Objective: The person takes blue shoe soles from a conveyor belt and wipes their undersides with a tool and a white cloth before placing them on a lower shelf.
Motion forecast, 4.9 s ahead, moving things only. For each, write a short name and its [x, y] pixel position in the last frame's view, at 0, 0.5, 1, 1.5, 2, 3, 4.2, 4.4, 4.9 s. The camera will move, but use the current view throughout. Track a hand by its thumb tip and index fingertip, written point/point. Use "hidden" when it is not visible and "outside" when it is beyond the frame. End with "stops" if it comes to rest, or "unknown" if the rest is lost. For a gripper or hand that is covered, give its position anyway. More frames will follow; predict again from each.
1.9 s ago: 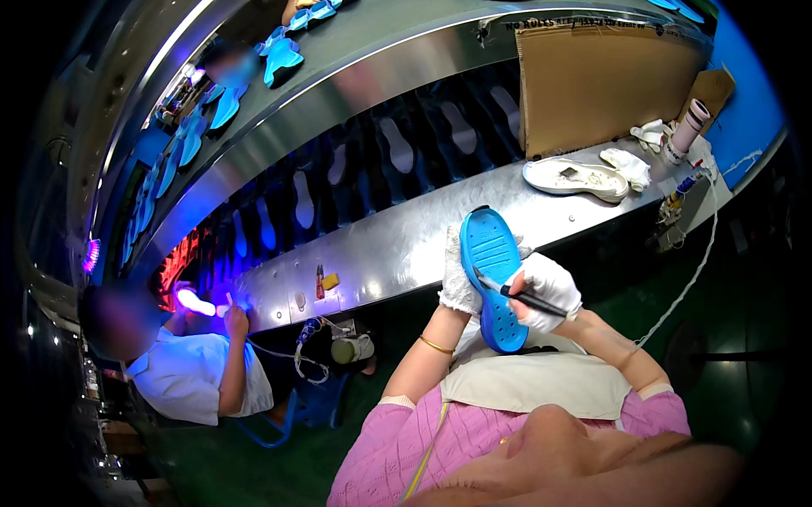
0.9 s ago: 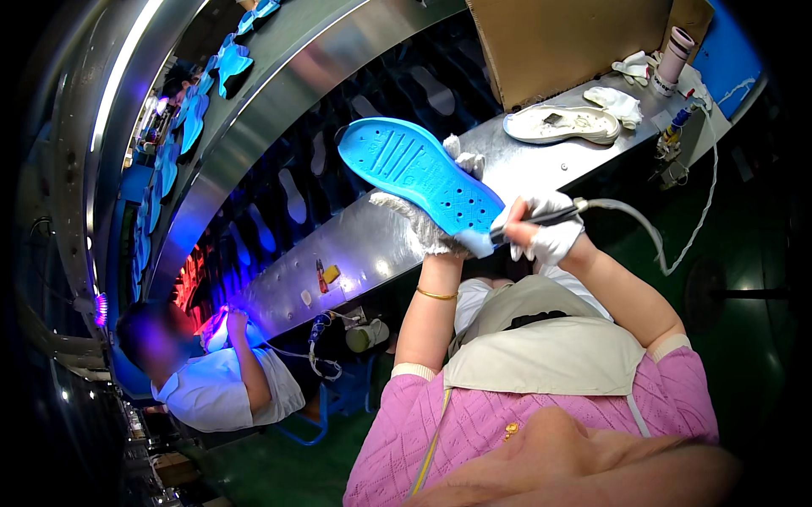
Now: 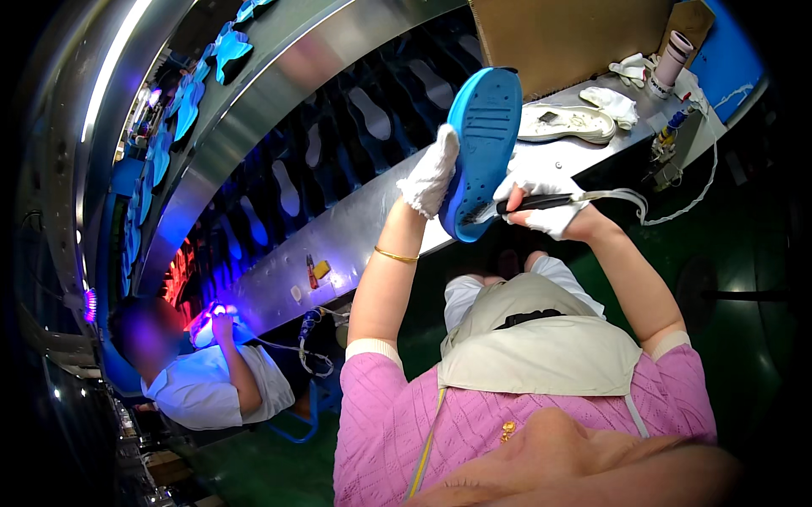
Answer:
blue shoe sole: [481, 152] [474, 169] [411, 132] [501, 214] [479, 196] [455, 140] [482, 134] [496, 156] [502, 158]
black-handled brush with hose: [527, 204] [527, 203] [545, 165] [535, 177] [524, 214] [517, 232] [524, 214] [524, 217] [549, 198]
left hand: [445, 129]/[493, 133] [471, 123]/[489, 141] [351, 124]/[416, 99] [454, 187]/[501, 178] [434, 177]/[470, 162] [411, 179]/[455, 145] [424, 133]/[475, 130] [454, 133]/[490, 143] [457, 136]/[499, 147]
right hand: [515, 227]/[516, 215] [515, 224]/[513, 214] [531, 183]/[536, 170] [514, 186]/[518, 171] [508, 226]/[503, 208] [500, 227]/[505, 224] [512, 224]/[515, 217] [516, 229]/[513, 224] [542, 219]/[540, 211]

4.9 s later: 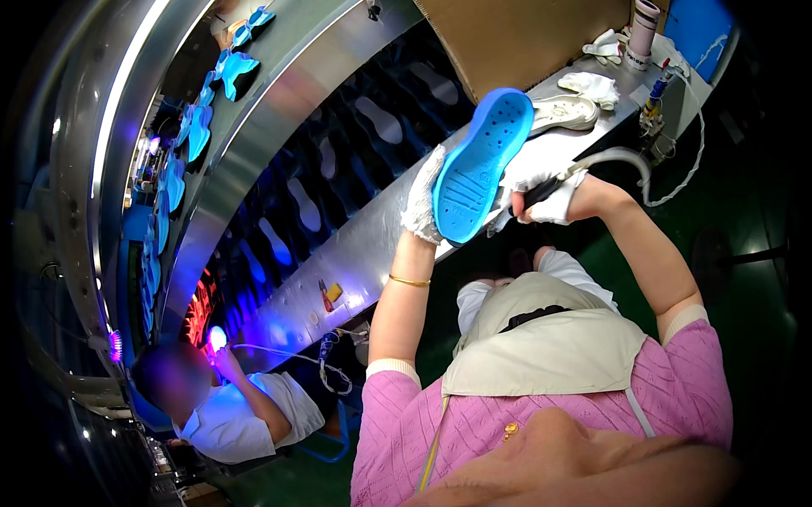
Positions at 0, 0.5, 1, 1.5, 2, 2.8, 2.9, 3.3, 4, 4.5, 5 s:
blue shoe sole: [481, 165] [456, 160] [461, 171] [453, 163] outside [201, 54] [201, 54] [201, 54] hidden hidden hidden
blue shoe sole: [237, 71] [237, 71] [237, 71] [237, 71] [237, 71] [206, 137] [278, 195] [453, 273] [460, 248] [463, 266] [467, 266]
black-handled brush with hose: [530, 198] [520, 198] [513, 161] [521, 194] [561, 153] [547, 150] [542, 150] [551, 181] [490, 212] [508, 262] [525, 229]
left hand: [436, 150]/[478, 154] [419, 175]/[458, 156] [416, 189]/[460, 163] [407, 172]/[453, 155] outside [140, 192]/[162, 159] [158, 226]/[199, 204] [387, 232]/[454, 207] [397, 221]/[449, 195] [403, 226]/[464, 204] [420, 253]/[482, 228]
right hand: [526, 219]/[523, 212] [494, 210]/[496, 199] [494, 173]/[492, 167] [504, 210]/[504, 198] [546, 162]/[553, 148] [538, 154]/[538, 143] [534, 156]/[534, 142] [534, 187]/[538, 172] [478, 222]/[475, 208] [496, 273]/[497, 264] [513, 237]/[515, 230]

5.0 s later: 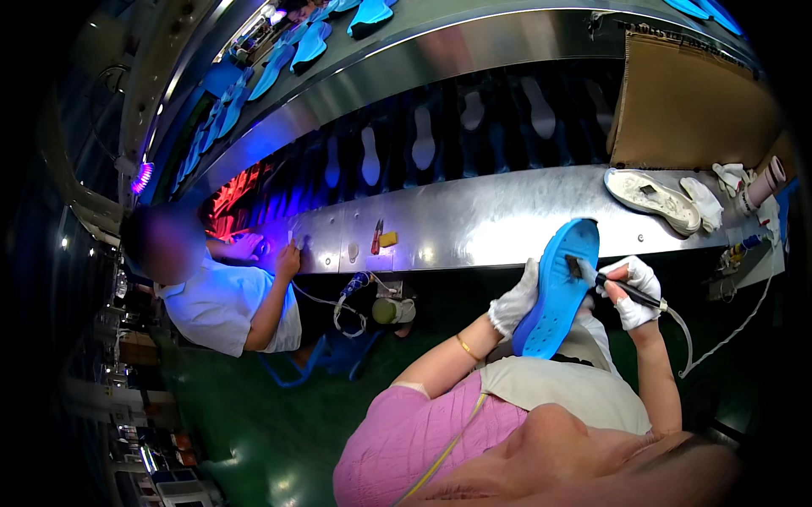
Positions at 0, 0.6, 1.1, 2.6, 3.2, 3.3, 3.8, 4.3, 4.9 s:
blue shoe sole: [558, 289] [560, 231] [519, 196] [576, 199] [556, 226] [574, 246] [567, 234] [557, 210] [559, 176]
black-handled brush with hose: [618, 286] [596, 284] [604, 269] [622, 240] [633, 237] [636, 228] [595, 276] [617, 251] [590, 278]
left hand: [525, 253]/[580, 263] [516, 211]/[589, 219] [472, 198]/[546, 164] [585, 154]/[596, 180] [538, 205]/[571, 208] [555, 212]/[590, 219] [537, 200]/[576, 203] [514, 196]/[560, 188] [515, 188]/[561, 175]
right hand: [606, 287]/[610, 282] [582, 286]/[587, 278] [584, 270]/[587, 266] [607, 254]/[606, 250] [614, 236]/[625, 230] [619, 224]/[630, 218] [584, 268]/[587, 257] [599, 252]/[602, 246] [573, 277]/[578, 270]

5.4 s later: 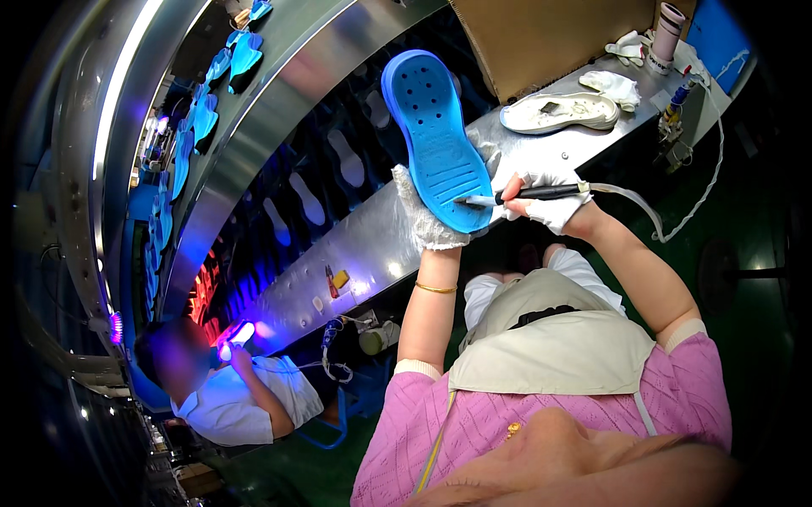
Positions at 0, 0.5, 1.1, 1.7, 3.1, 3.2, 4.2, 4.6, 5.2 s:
blue shoe sole: [438, 142] [465, 132] [507, 166] [498, 170] outside stops
blue shoe sole: [245, 57] [245, 57] [245, 57] [245, 57] [245, 57] [245, 57] [427, 285] [462, 286] [501, 331]
black-handled brush with hose: [527, 194] [518, 201] [527, 183] [573, 103] [569, 151] [565, 151] [541, 180] [524, 198] [549, 167]
left hand: [392, 171]/[443, 135] [412, 139]/[465, 130] [476, 141]/[503, 155] [450, 155]/[512, 160] [306, 5]/outside [291, 16]/outside [378, 188]/[426, 206] [428, 236]/[476, 219] [461, 363]/[538, 298]
right hand: [510, 212]/[507, 204] [503, 214]/[507, 201] [524, 206]/[515, 198] [554, 106]/[555, 103] [551, 162]/[558, 149] [547, 163]/[554, 150] [529, 189]/[534, 177] [515, 204]/[521, 189] [544, 168]/[549, 156]

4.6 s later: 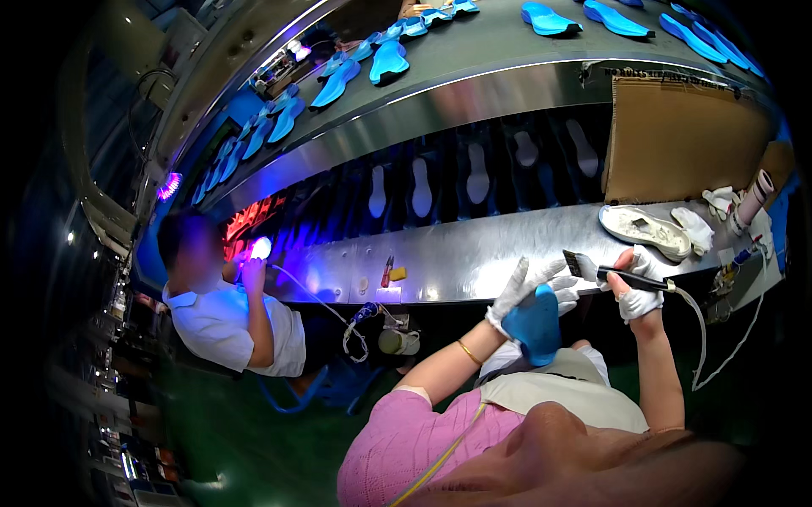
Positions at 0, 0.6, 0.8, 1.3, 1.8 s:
blue shoe sole: [534, 324] [545, 376] [557, 377] [542, 298] [544, 281]
black-handled brush with hose: [619, 275] [639, 264] [652, 261] [629, 267] [572, 312]
left hand: [532, 271]/[571, 277] [509, 385]/[587, 360] [522, 385]/[599, 383] [508, 258]/[562, 262] [504, 235]/[552, 234]
right hand: [611, 277]/[620, 268] [636, 263]/[642, 256] [647, 261]/[652, 255] [626, 267]/[633, 256] [572, 315]/[573, 308]

